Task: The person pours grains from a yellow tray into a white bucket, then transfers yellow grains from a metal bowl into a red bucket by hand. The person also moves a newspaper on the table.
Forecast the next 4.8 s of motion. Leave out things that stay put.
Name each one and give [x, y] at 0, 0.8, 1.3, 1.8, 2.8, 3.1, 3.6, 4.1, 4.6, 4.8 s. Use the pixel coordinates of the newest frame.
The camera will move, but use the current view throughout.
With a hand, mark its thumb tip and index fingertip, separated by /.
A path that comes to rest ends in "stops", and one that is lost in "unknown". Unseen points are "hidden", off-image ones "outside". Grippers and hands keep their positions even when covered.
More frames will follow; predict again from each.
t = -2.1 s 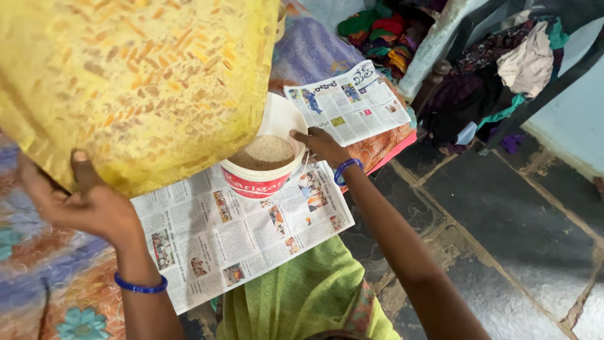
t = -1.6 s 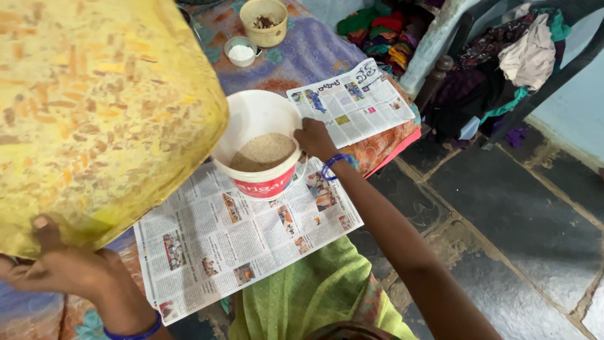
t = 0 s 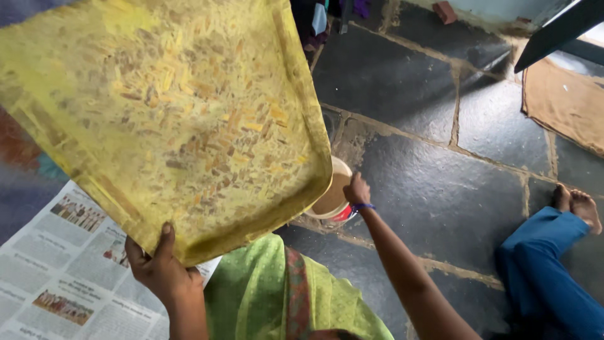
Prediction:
yellow winnowing tray: [179, 123] [214, 130] [240, 120] [302, 108] [331, 186] [324, 184] [312, 182] stops
large newspaper sheet: [75, 279] [75, 279] [75, 279] [75, 279] [75, 279] [75, 279] [135, 237] [132, 203] [167, 84] [175, 90]
left hand: [170, 228]/[141, 219] [199, 231]/[166, 215] [225, 219]/[197, 207] [272, 183]/[254, 171] [304, 184]/[301, 175] [277, 184]/[275, 175] [58, 289]/outside [37, 303]/[10, 315] [77, 141]/[59, 145] [97, 140]/[76, 142]
right hand: [346, 185]/[355, 177] [321, 199]/[313, 196] [324, 203]/[318, 196] [382, 167]/[380, 163] [343, 222]/[348, 225] [342, 195]/[361, 188] [216, 148]/[224, 133] [207, 109]/[213, 94] [268, 18]/[271, 10] [266, 31]/[274, 15]

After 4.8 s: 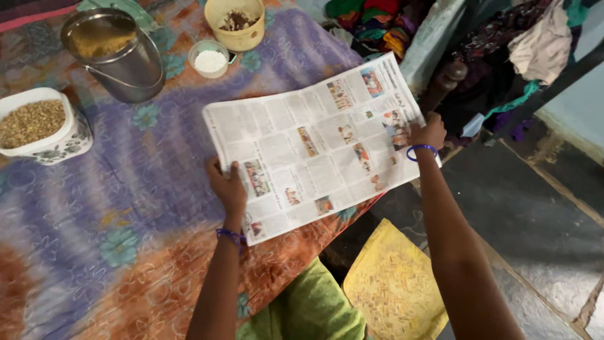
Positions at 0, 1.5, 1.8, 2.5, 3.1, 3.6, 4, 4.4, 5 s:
large newspaper sheet: [316, 148] [327, 162] [334, 159] [371, 139] stops
metal bowl of yellow grains: hidden hidden hidden outside outside outside [91, 306] [210, 232] [263, 213]
left hand: [235, 163]/[220, 158] [233, 183]/[219, 182] [244, 180]/[230, 170] outside outside outside [186, 333]/[178, 318] [284, 279]/[274, 266] [63, 177]/[54, 155]
right hand: [413, 123]/[429, 113] [427, 119]/[438, 110] [405, 119]/[426, 104] [342, 128]/[345, 128] [305, 147]/[309, 145] [134, 238]/[137, 219] [174, 218]/[177, 199] [280, 181]/[284, 174] [316, 186]/[325, 186]

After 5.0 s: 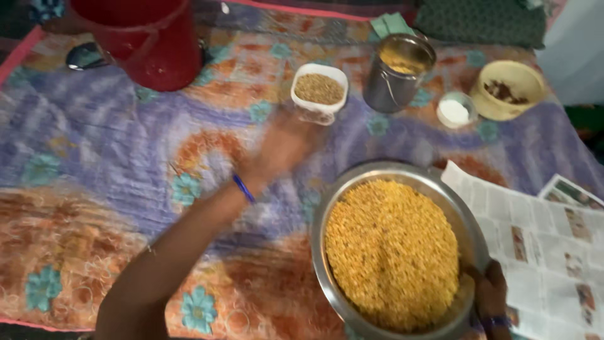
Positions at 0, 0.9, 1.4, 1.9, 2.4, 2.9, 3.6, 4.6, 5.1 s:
metal bowl of yellow grains: [398, 251] [408, 247] [406, 234] [393, 247] stops
red plastic bucket: [142, 36] [205, 78] [251, 205] [223, 202] stops
left hand: [306, 137]/[313, 121] [230, 144]/[228, 139] [251, 296]/[271, 264] [502, 329]/[511, 311] outside [390, 233]/[382, 209] [400, 218]/[402, 207] [252, 153]/[270, 150] [251, 156]/[252, 147]
right hand: [467, 263]/[476, 270] [473, 265]/[484, 271] [480, 258]/[503, 262] outside outside [422, 253]/[442, 243] [410, 225]/[408, 211] [282, 139]/[271, 136] [304, 159]/[289, 148]

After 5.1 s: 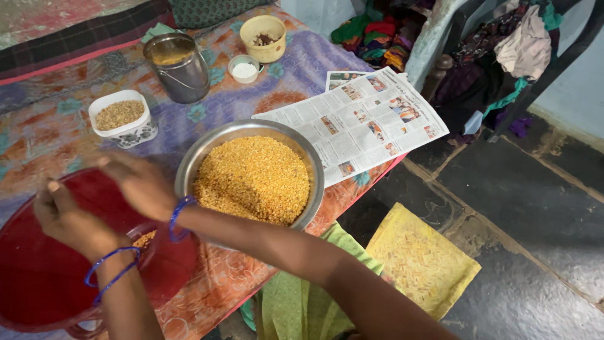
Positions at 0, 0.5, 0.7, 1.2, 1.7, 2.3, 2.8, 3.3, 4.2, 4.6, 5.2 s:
left hand: [52, 182]/[54, 177] [236, 169]/[223, 159] [238, 175]/[227, 167] [234, 176]/[232, 169] [238, 172]/[238, 164] [230, 164]/[238, 154] [97, 175]/[103, 158] [48, 198]/[60, 190] [220, 184]/[221, 177] [220, 191]/[217, 183] [244, 175]/[241, 166]
right hand: [106, 161]/[92, 161] [254, 154]/[257, 141] [262, 159]/[268, 146] [245, 173]/[240, 163] [248, 168]/[241, 160] [261, 155]/[250, 149] [144, 153]/[129, 152] [88, 197]/[77, 195] [243, 223]/[239, 218] [263, 167]/[258, 160] [253, 170]/[247, 164]

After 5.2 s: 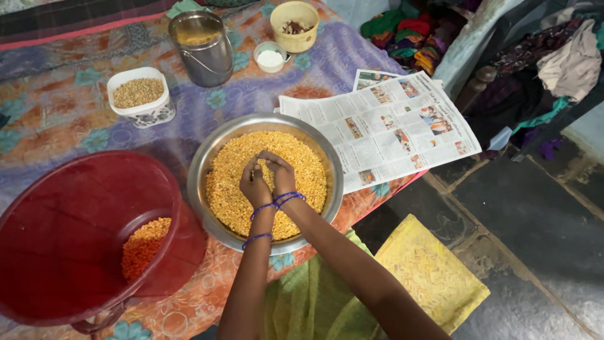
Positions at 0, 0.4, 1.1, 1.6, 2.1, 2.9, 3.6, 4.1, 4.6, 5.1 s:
left hand: [259, 167]/[257, 158] [256, 161]/[257, 152] [161, 146]/[160, 133] [92, 168]/[86, 157] [174, 153]/[167, 138] [252, 164]/[236, 153] [251, 170]/[249, 160] [257, 163]/[256, 153] [232, 159]/[253, 147] [97, 172]/[113, 151]
right hand: [269, 164]/[263, 156] [274, 156]/[266, 149] [198, 129]/[180, 122] [115, 157]/[98, 159] [220, 135]/[214, 129] [273, 148]/[274, 137] [258, 167]/[253, 161] [268, 160]/[261, 153] [271, 152]/[262, 141] [159, 143]/[142, 143]

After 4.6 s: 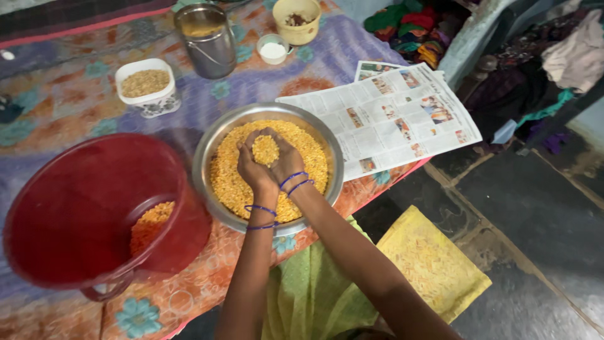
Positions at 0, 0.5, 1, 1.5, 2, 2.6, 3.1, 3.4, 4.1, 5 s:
left hand: [238, 144]/[258, 134] [115, 149]/[129, 131] [77, 173]/[99, 173] [131, 163]/[98, 149] [241, 162]/[235, 150] [248, 172]/[238, 159] [261, 161]/[259, 148] [265, 156]/[263, 146] [254, 149]/[263, 138] [70, 170]/[79, 158]
right hand: [275, 140]/[267, 130] [170, 127]/[154, 127] [117, 188]/[112, 184] [228, 187]/[227, 184] [264, 201]/[255, 198] [304, 154]/[305, 146] [278, 159]/[277, 145] [275, 153]/[269, 143] [283, 144]/[272, 137] [114, 174]/[107, 168]

